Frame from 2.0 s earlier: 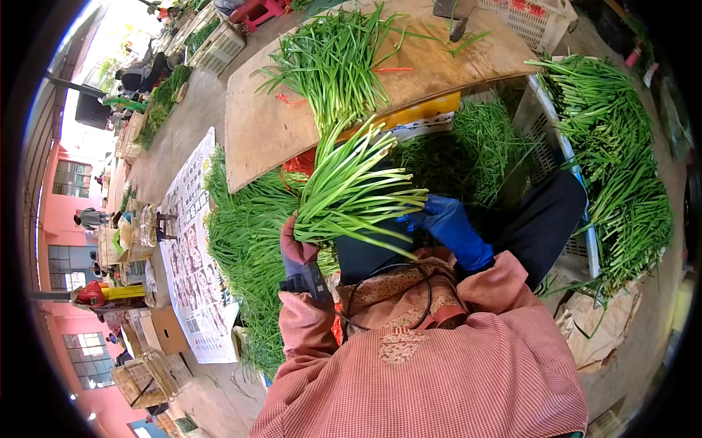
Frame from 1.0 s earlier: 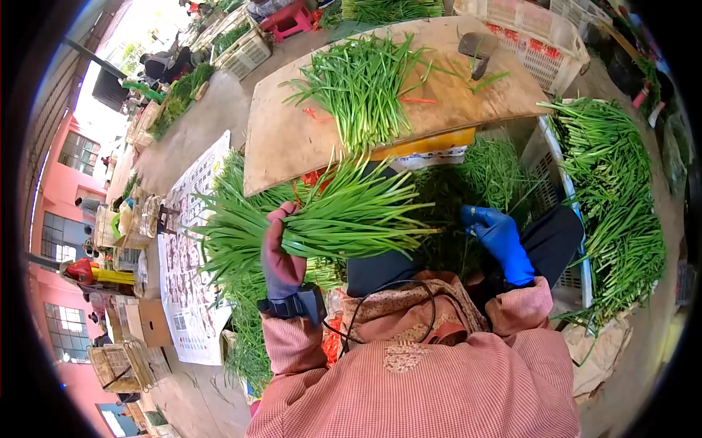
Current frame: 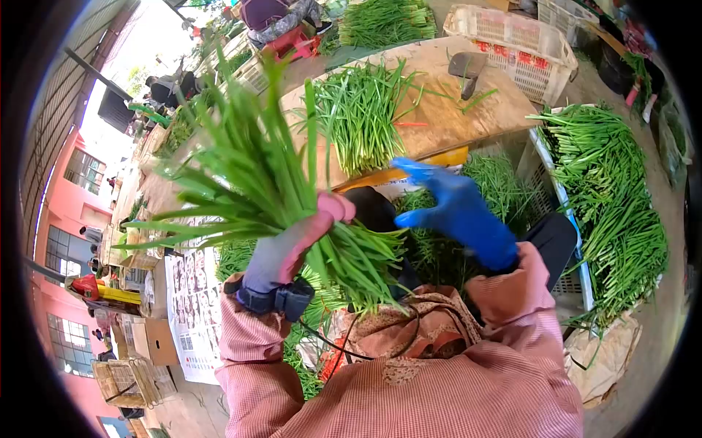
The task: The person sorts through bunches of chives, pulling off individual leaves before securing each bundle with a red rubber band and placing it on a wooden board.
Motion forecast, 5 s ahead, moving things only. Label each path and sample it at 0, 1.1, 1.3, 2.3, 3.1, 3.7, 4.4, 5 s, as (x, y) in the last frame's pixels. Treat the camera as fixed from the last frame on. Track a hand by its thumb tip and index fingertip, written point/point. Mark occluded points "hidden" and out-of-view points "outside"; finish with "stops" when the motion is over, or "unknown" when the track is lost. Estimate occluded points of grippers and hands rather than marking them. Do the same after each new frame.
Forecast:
bunch of green chives: (287, 208) (426, 122) (413, 153) (427, 163) (430, 163) (438, 164) stops
left hand: (333, 215)/(336, 219) (397, 181)/(431, 176) (389, 188)/(426, 182) (401, 199)/(434, 195) (443, 217)/(449, 215) (444, 205)/(455, 208) (442, 208)/(460, 208) (437, 204)/(459, 202)
right hand: (400, 220)/(408, 163) (425, 123)/(421, 126) (426, 158)/(433, 152) (442, 192)/(443, 195) (447, 173)/(447, 170) (448, 213)/(454, 216) (442, 222)/(452, 231) (438, 232)/(449, 233)

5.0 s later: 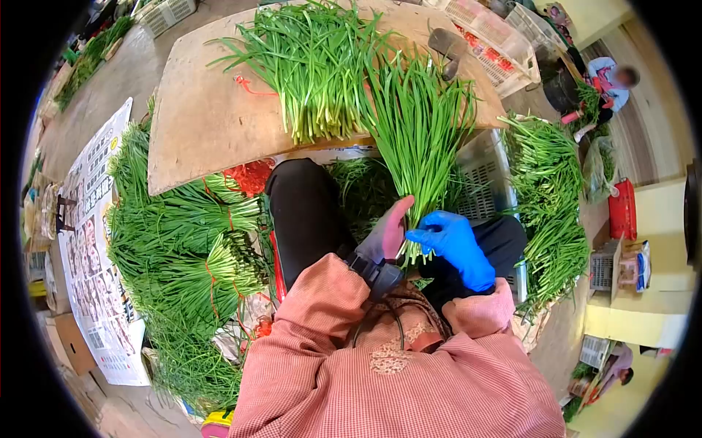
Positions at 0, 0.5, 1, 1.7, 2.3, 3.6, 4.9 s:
bunch of green chives: (419, 153) (418, 150) (421, 144) (419, 154) (419, 156) (419, 150) (337, 61)
left hand: (412, 197)/(433, 197) (407, 193)/(432, 194) (421, 208)/(432, 210) (408, 198)/(433, 205) (410, 210)/(424, 209) (424, 230)/(427, 217) (296, 81)/(297, 86)
right hand: (413, 231)/(421, 232) (435, 211)/(436, 217) (415, 183)/(405, 162) (423, 217)/(426, 217) (421, 229)/(428, 221) (409, 226)/(402, 222) (358, 97)/(353, 92)

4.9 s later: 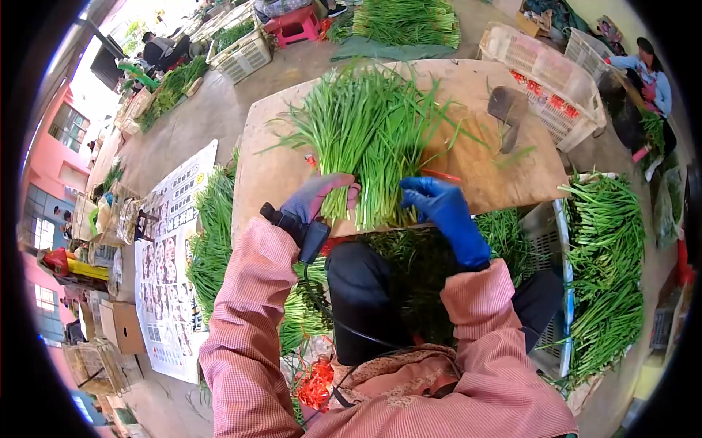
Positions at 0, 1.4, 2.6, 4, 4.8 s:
single chive stalk: hidden hidden hidden (372, 177) (485, 130)
left hand: (353, 175)/(356, 178) (378, 178)/(354, 171) (350, 167)/(351, 163) (363, 177)/(362, 160) (371, 191)/(356, 155)
right hand: (408, 191)/(406, 182) (449, 258)/(442, 261) (423, 222)/(425, 231) (376, 196)/(393, 204) (580, 126)/(562, 136)

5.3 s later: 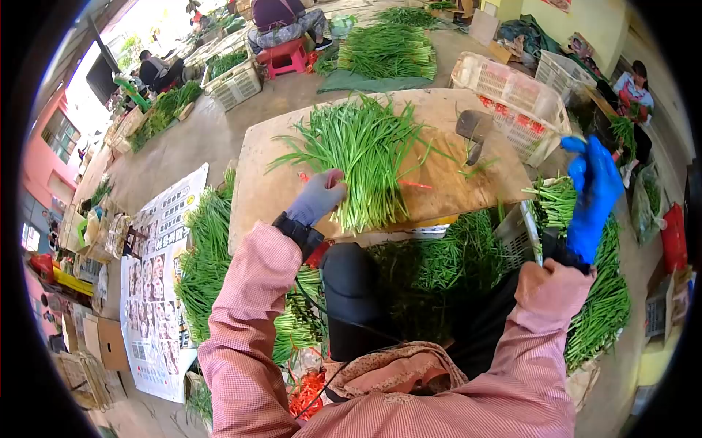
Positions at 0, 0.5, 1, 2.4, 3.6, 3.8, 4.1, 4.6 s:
left hand: (344, 183)/(345, 179) (349, 193)/(339, 197) (361, 182)/(354, 186) (359, 185)/(354, 182) (574, 308)/(566, 308) (582, 308)/(568, 308) (574, 312)/(569, 309) (577, 319)/(576, 311)
right hand: (594, 138)/(581, 135) (382, 203)/(388, 214) (383, 237)/(390, 247) (434, 258)/(427, 265) (562, 335)/(553, 330) (606, 349)/(596, 343) (601, 340)/(593, 334) (592, 340)/(586, 334)

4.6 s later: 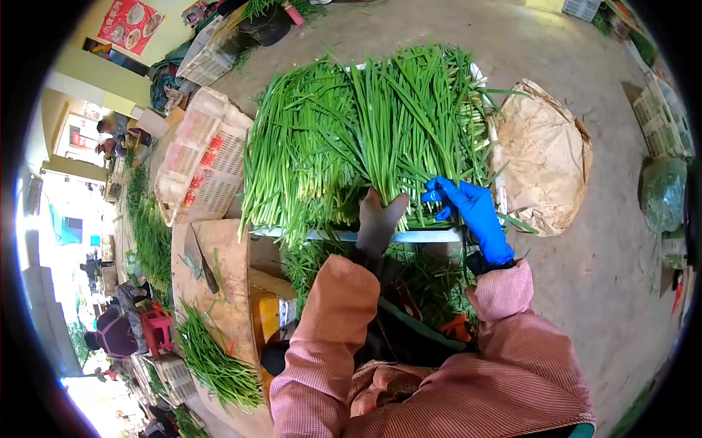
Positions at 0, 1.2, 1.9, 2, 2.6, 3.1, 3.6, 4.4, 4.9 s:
bunch of green chives: (381, 148) (387, 163) (379, 164) (378, 163) (366, 157) (377, 167) (380, 169) (184, 197) (239, 315)
left hand: (404, 196)/(396, 186) (418, 222)/(418, 217) (391, 218)/(389, 208) (395, 215)/(390, 205) (374, 201)/(373, 202) (384, 202)/(388, 201) (392, 212)/(393, 203) (211, 257)/(217, 246) (281, 336)/(279, 329)
right hand: (446, 180)/(434, 182) (437, 197)/(431, 202) (464, 191)/(472, 185) (460, 191)/(471, 187) (463, 169)/(464, 171) (422, 206)/(414, 211) (396, 222)/(402, 220) (401, 200)/(393, 200) (295, 312)/(291, 304)

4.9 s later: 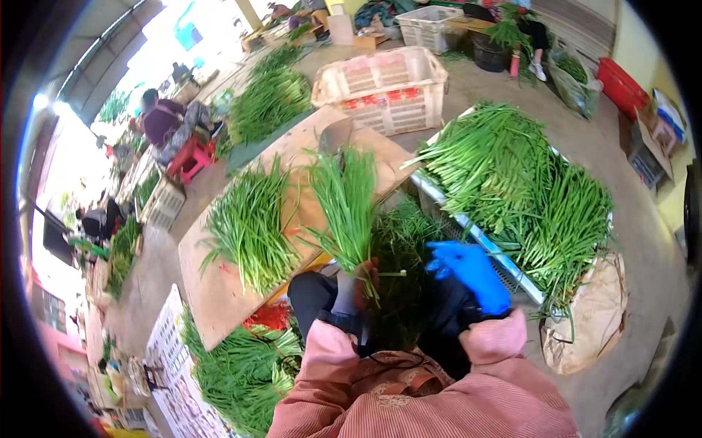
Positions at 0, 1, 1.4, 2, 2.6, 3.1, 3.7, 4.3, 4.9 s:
bunch of green chives: (349, 214) (344, 233) (341, 230) (354, 238) (354, 232) (353, 235) (349, 240) (350, 237) (354, 236)
left hand: (366, 260)/(366, 255) (355, 283)/(368, 273) (365, 271)/(369, 262) (372, 280)/(384, 276) (379, 283)/(382, 276) (379, 281)/(382, 279) (364, 284)/(372, 272) (364, 290)/(377, 276) (369, 288)/(378, 281)
right hand: (440, 249)/(431, 242) (364, 254)/(369, 256) (375, 256)/(377, 243) (365, 260)/(368, 253) (346, 239)/(362, 238) (344, 240)/(345, 243) (400, 240)/(399, 242) (364, 246)/(369, 247) (357, 221)/(364, 229)

